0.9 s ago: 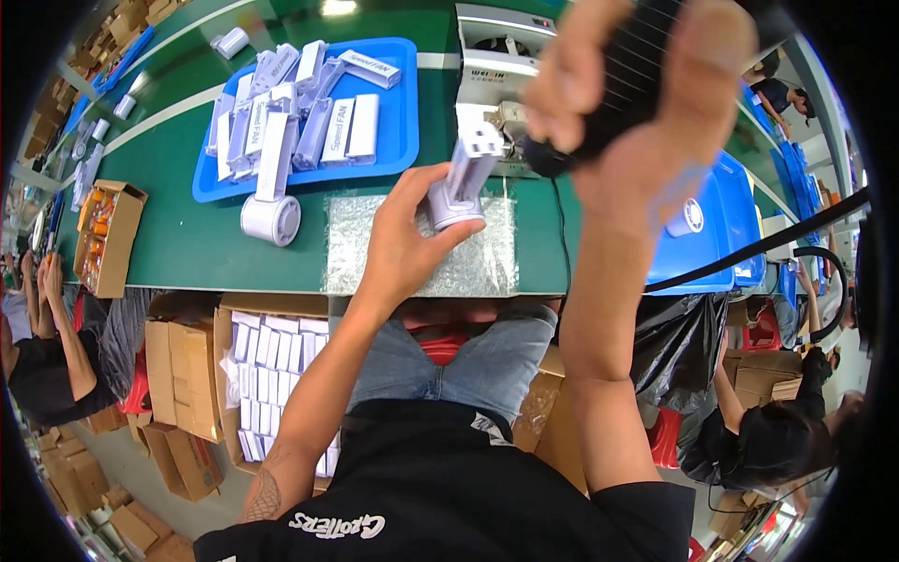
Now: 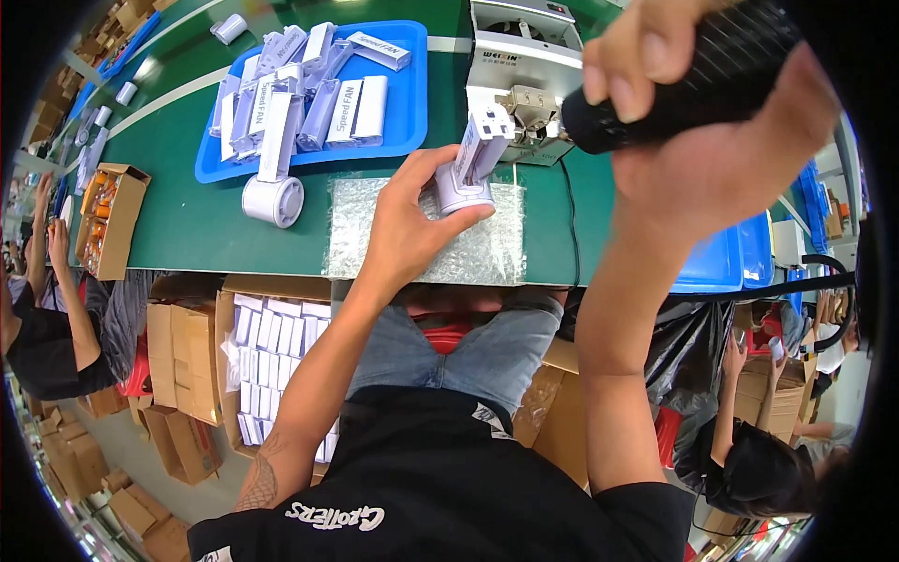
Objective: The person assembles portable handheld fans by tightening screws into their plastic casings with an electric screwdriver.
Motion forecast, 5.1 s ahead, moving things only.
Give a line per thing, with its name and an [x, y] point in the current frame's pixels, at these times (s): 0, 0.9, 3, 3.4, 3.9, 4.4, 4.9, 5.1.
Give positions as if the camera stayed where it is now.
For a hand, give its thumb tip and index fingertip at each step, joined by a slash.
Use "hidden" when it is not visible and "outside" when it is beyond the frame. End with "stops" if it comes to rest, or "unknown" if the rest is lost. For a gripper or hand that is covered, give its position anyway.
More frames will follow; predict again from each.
black electric screwdriver: [688, 77] [594, 58] [696, 57] [696, 104] [663, 86] [649, 19] [701, 88] [686, 85]
lavender handheld fan: [472, 163] [473, 166] [193, 41] stops
lavender handheld fan: [275, 170] [275, 170] [482, 166] [493, 175] [494, 174] [485, 177] stops
left hand: [488, 214]/[463, 158] [489, 215]/[464, 159] [474, 230]/[452, 158] [480, 230]/[473, 165] stops

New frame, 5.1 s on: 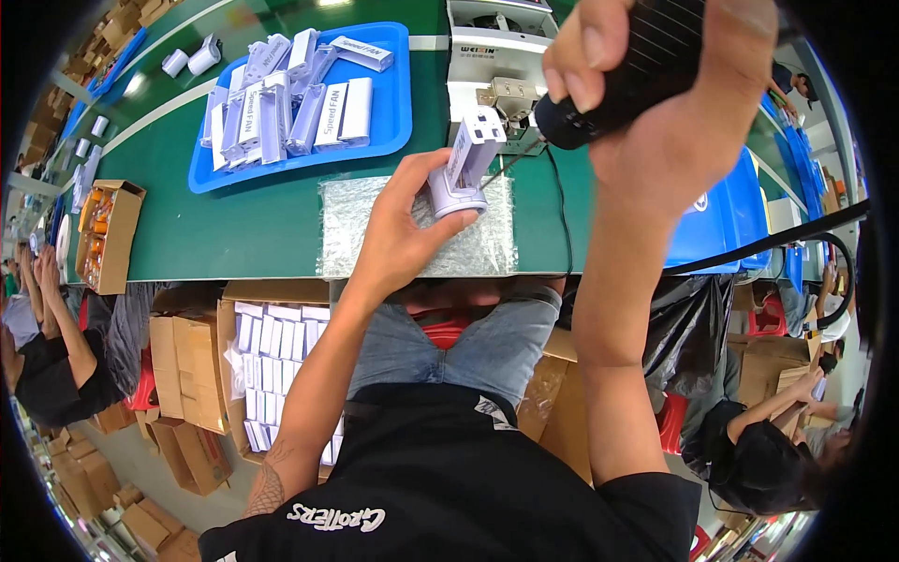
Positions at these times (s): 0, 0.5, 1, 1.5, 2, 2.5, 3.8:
black electric screwdriver: [646, 63] [593, 61] outside [772, 98] [748, 75] [681, 9] [780, 109]
lavender handheld fan: [465, 167] [466, 170] [457, 202] [465, 181] stops

